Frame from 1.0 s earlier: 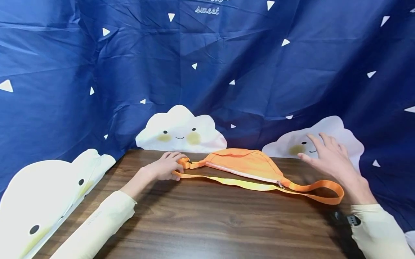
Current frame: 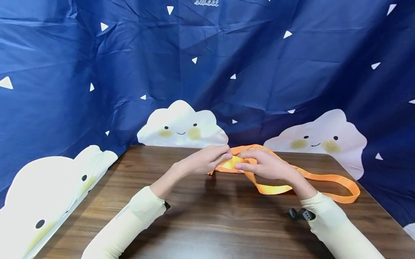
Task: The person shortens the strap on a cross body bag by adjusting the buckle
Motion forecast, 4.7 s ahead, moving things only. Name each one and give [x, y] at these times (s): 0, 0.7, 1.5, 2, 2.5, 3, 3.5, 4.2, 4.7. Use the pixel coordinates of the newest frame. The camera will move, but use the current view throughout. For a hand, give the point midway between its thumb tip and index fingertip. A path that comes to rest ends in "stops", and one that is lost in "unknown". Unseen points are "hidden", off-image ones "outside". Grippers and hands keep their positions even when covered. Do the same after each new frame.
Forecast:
orange cross body bag with strap: [248, 161] [246, 163] [250, 169] stops
right hand: [243, 166] [261, 156] [238, 159] [239, 159] [237, 162] [241, 158] [240, 159] [244, 158] [244, 157]

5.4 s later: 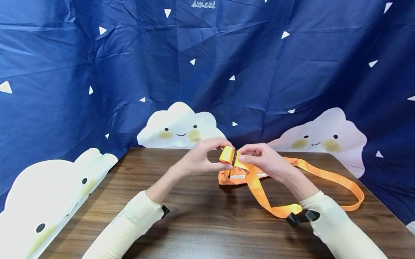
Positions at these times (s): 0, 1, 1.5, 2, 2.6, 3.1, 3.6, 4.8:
right hand: [242, 158] [239, 162] [243, 156] [250, 148] [245, 155] [248, 158] [244, 160] [248, 154]

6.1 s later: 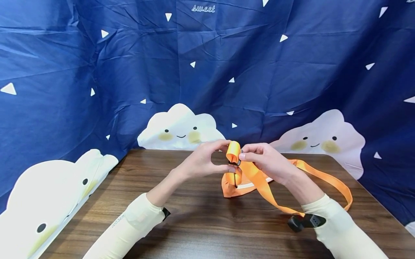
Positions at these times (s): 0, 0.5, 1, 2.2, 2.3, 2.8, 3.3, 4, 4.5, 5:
right hand: [243, 158] [250, 151] [256, 145] [245, 161] [245, 162] [241, 163] [245, 158] stops

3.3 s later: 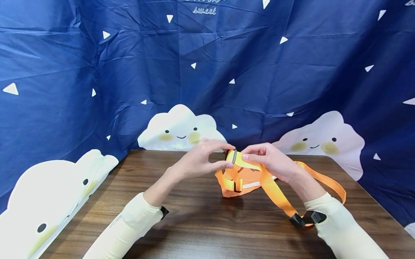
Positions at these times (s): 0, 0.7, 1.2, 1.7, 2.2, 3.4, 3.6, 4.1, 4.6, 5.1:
right hand: [245, 159] [244, 157] [244, 158] [244, 158] [244, 160] [244, 161] [243, 162] [242, 164] [247, 155] [250, 150]

